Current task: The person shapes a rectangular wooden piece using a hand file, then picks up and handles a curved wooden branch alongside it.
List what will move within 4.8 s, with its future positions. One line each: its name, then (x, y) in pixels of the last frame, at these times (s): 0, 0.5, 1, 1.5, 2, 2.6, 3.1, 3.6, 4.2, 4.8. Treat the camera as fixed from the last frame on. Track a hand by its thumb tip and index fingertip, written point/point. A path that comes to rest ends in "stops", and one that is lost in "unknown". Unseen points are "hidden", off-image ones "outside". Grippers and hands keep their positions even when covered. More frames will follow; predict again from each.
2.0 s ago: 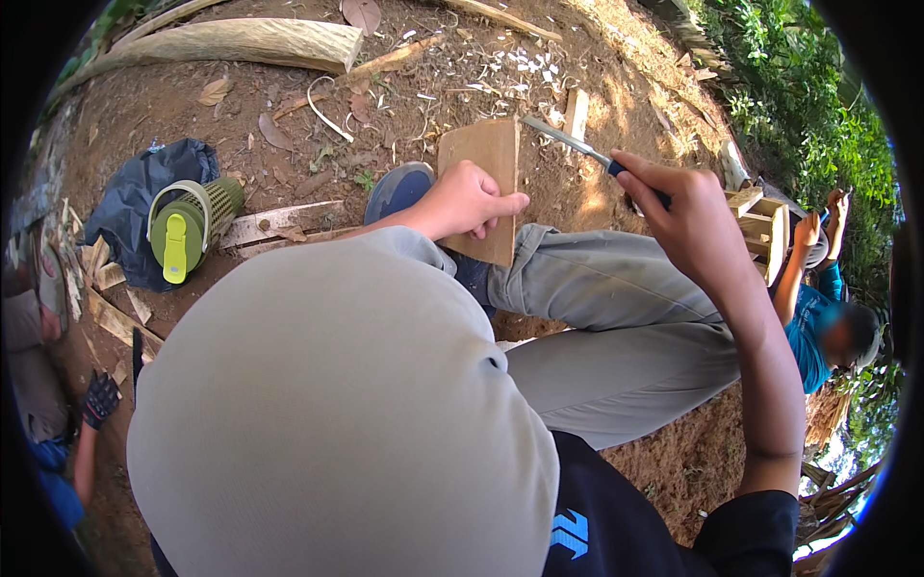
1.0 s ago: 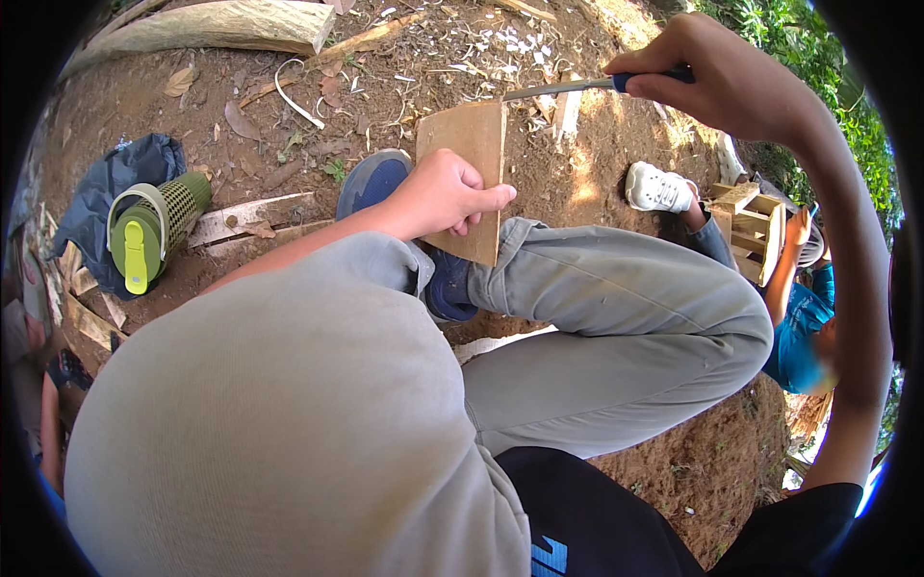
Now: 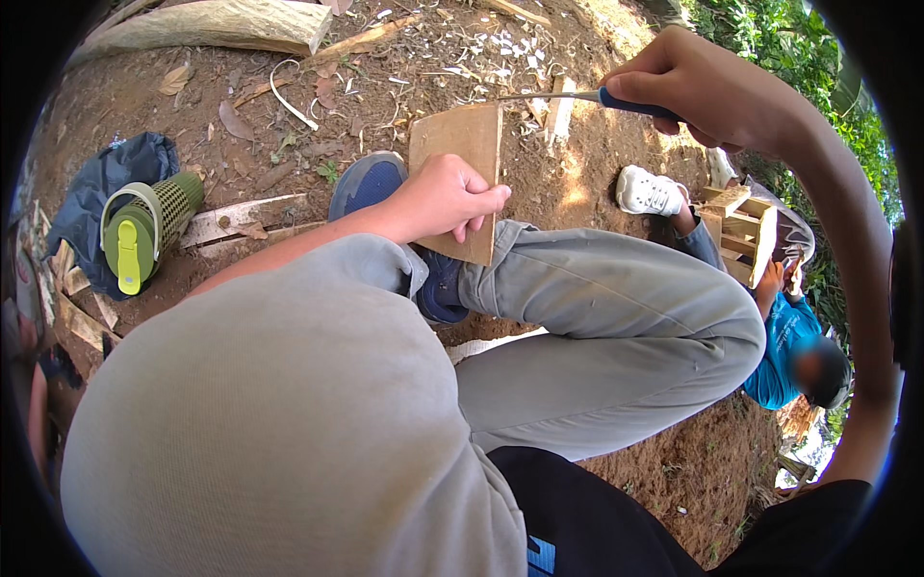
rectangular wooden board: (458, 175) (452, 177) (454, 179) (466, 177) (470, 179) (455, 179) (457, 185) (484, 143) (390, 170) (389, 175)
blue-handled metal file: (589, 97) (598, 95) (594, 108) (589, 91) (597, 68) (593, 65) (534, 73) (635, 38) (537, 121) (467, 125)
left hand: (507, 194)/(473, 228) (502, 201)/(466, 230) (502, 200)/(468, 229) (518, 197)/(479, 228) (521, 203)/(481, 227) (500, 204)/(463, 227) (471, 174)/(438, 185) (429, 104)/(407, 67) (359, 145)/(356, 140) (360, 183)/(350, 168)
right hand: (613, 85)/(627, 110) (636, 106)/(623, 89) (635, 119)/(621, 103) (617, 89)/(615, 85) (626, 71)/(608, 60) (626, 70)/(617, 48) (488, 135)/(517, 135) (579, 119)/(603, 97) (558, 137)/(561, 134) (487, 139)/(483, 128)

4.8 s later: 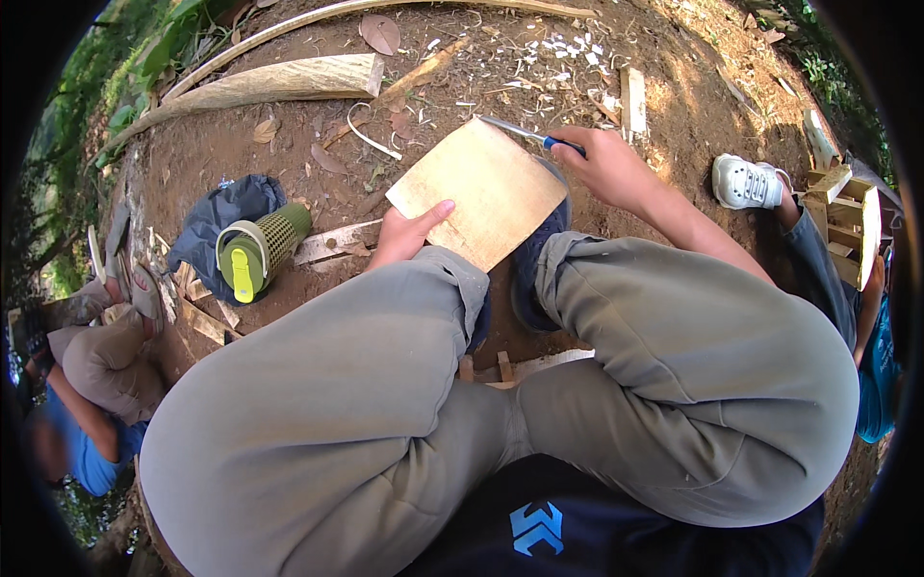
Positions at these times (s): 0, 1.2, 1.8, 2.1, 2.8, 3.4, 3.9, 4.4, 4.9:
blue-handled metal file: (537, 137) (521, 116) (552, 135) (547, 129) (538, 113) (522, 125) (506, 124) (545, 113) (567, 116)
left hand: (449, 202)/(442, 188) (446, 200)/(439, 184) (454, 203)/(450, 185) (449, 205)/(444, 189) (455, 199)/(452, 187) (451, 198)/(447, 188) (446, 199)/(443, 190) (455, 202)/(451, 186) (475, 196)/(465, 167)
right hand: (557, 148)/(556, 137) (535, 114)/(541, 122) (568, 138)/(568, 129) (565, 134)/(560, 133) (569, 111)/(577, 105) (547, 123)/(560, 122) (524, 130)/(533, 125) (550, 103)/(572, 126) (591, 130)/(587, 117)

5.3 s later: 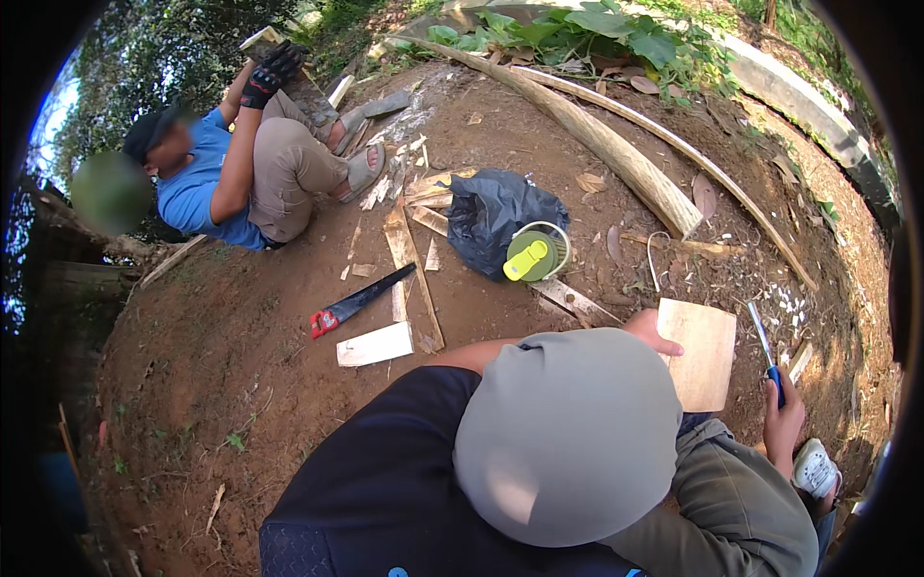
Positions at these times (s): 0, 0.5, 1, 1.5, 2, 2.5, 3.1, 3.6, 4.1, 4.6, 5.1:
rectangular wooden board: (697, 355) (693, 355) (695, 355) (719, 349) (712, 359) (710, 356) (719, 348) (724, 312) (727, 336) (707, 365) (708, 364)
blue-handled metal file: (770, 361) (790, 360) (766, 394) (814, 343) (810, 322) (811, 319) (812, 323) (817, 316) (799, 288) (784, 300) (773, 315)
left hand: (683, 355)/(688, 330) (681, 350)/(686, 325) (687, 347)/(690, 325) (704, 353)/(705, 323) (695, 356)/(703, 324) (690, 356)/(698, 324) (700, 341)/(702, 318) (699, 318)/(700, 299) (705, 375)/(755, 317) (697, 408)/(740, 366) (700, 413)/(739, 360)
right hand: (776, 388)/(782, 375) (793, 388)/(801, 371) (778, 418)/(775, 401) (799, 375)/(807, 377) (779, 347)/(791, 342) (786, 343)/(793, 348) (790, 357)/(797, 349) (790, 330)/(796, 330) (770, 297)/(777, 285) (753, 317)/(758, 316) (748, 324)/(743, 324)

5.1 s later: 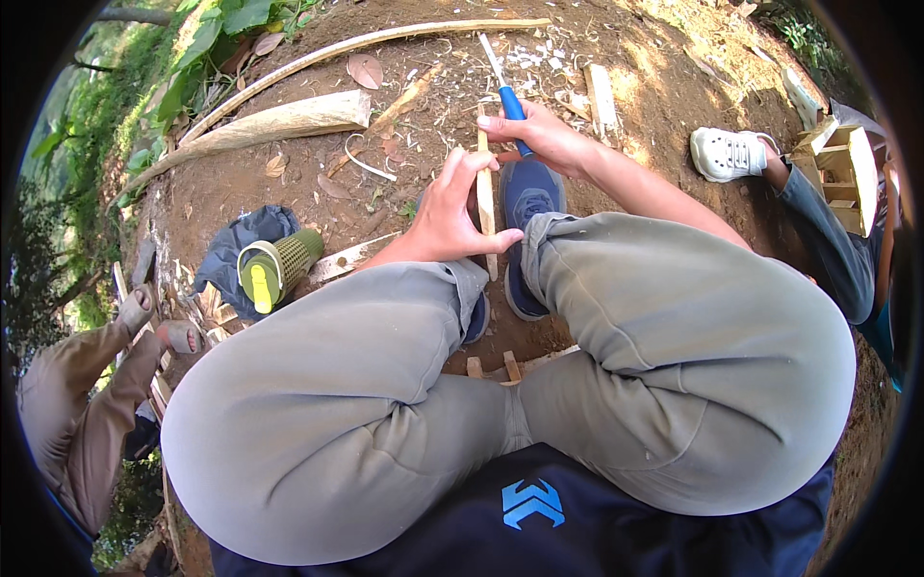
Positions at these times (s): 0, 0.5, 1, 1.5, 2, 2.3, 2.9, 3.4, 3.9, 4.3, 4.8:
rectangular wooden board: (487, 190) (488, 191) (493, 188) (503, 193) (505, 192) (504, 193) (502, 196) (458, 239) stops
blue-handled metal file: (504, 87) (497, 85) (493, 91) (499, 91) (498, 91) (494, 91) (498, 91) (444, 87) (239, 132) (234, 128) (254, 119)
thick curved wooden branch: (245, 131) (245, 131) (246, 129) (247, 127) (247, 127) (248, 133) (240, 134) (236, 135) (237, 136) (229, 140) (320, 112)
left hand: (516, 239)/(497, 160) (389, 150)/(375, 111) (331, 135)/(330, 90) (339, 132)/(343, 90) (334, 135)/(340, 96) (329, 144)/(336, 107) (349, 150)/(350, 103) (408, 106)/(437, 113) (232, 113)/(246, 116) (224, 111)/(237, 113) (254, 98)/(266, 102)
right hand: (481, 122)/(488, 123) (467, 131)/(482, 126) (471, 143)/(489, 139) (476, 143)/(492, 139) (476, 145)/(491, 139) (472, 146)/(486, 140) (476, 140)/(496, 136) (446, 132)/(457, 114) (364, 138)/(357, 85) (363, 145)/(354, 112) (507, 125)/(487, 84)

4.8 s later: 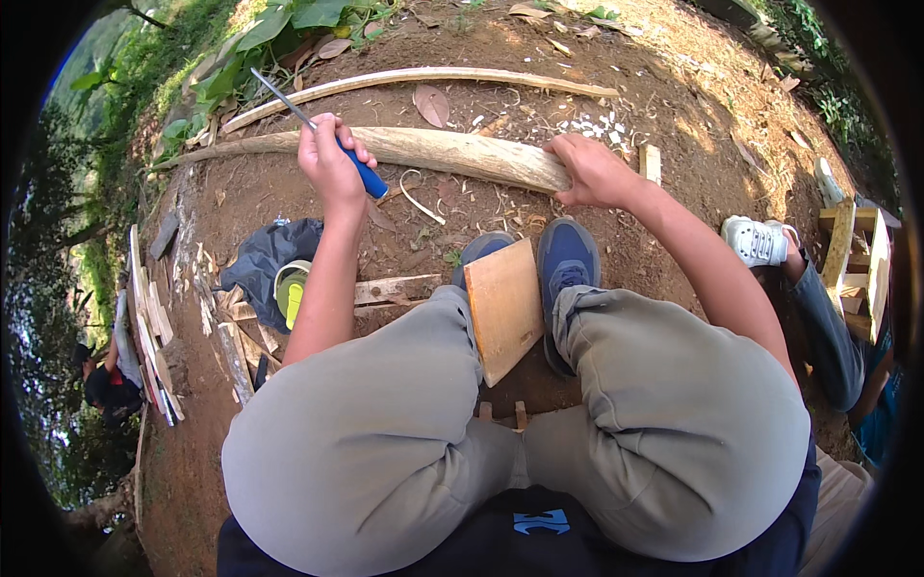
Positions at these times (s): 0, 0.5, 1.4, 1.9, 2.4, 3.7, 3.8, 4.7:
rectangular wooden board: (504, 307) (504, 307) (504, 307) (504, 307) (504, 307) (515, 312) (516, 314) (521, 276)
blue-handled metal file: (326, 137) (432, 140) (429, 133) (433, 130) (413, 153) (556, 168) (536, 183) (535, 170)
thick curved wooden branch: (393, 146) (400, 131) (376, 144) (404, 152) (480, 160) (454, 162) stops
left hand: (331, 115)/(341, 122) (448, 129)/(454, 147) (443, 124)/(451, 140) (443, 125)/(449, 141) (418, 141)/(426, 150) (468, 253)/(458, 251) (478, 278)/(465, 275) (493, 298)/(506, 240)
right hand: (563, 194)/(552, 151) (603, 157)/(591, 126) (507, 189)/(517, 141) (552, 185)/(560, 143) (526, 171)/(545, 123) (551, 208)/(544, 199) (534, 222)/(532, 214) (512, 212)/(530, 206)

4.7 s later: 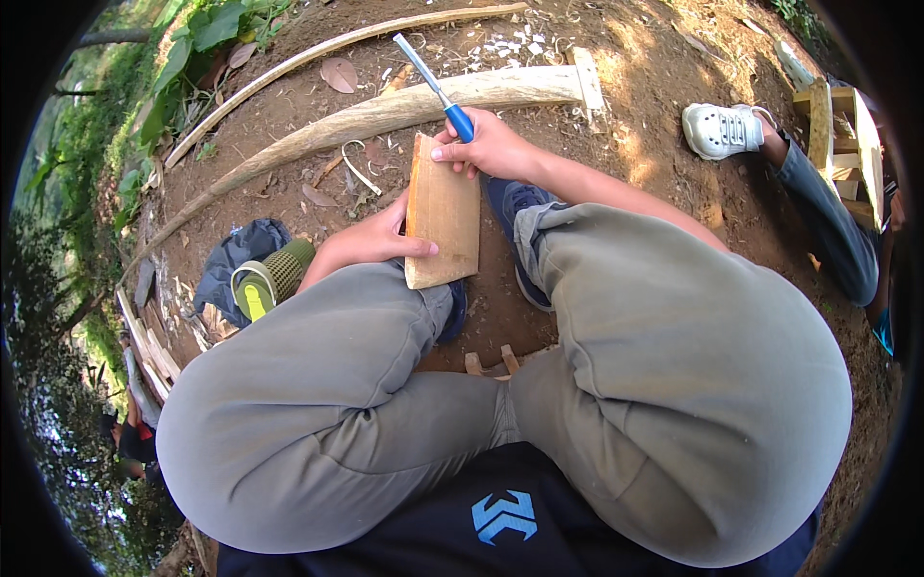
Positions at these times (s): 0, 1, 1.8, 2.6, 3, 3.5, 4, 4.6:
rectangular wooden board: (443, 213) (436, 209) (441, 200) (444, 183) (437, 161) (438, 175) (426, 175) (420, 169)
blue-handled metal file: (446, 104) (589, 94) (577, 99) (470, 68) (477, 64) (470, 89) (530, 69) (470, 29)
left hand: (433, 245)/(439, 183) (416, 235)/(436, 198) (430, 220)/(443, 197) (435, 177)/(437, 139) (447, 198)/(432, 151) (457, 187)/(434, 137) (456, 177)/(421, 118) (434, 173)/(435, 131)
right hand: (433, 153)/(453, 141) (598, 109)/(604, 106) (572, 110)/(579, 118) (448, 118)/(465, 99) (444, 111)/(466, 93) (449, 123)/(466, 117) (562, 90)/(557, 73) (477, 10)/outside

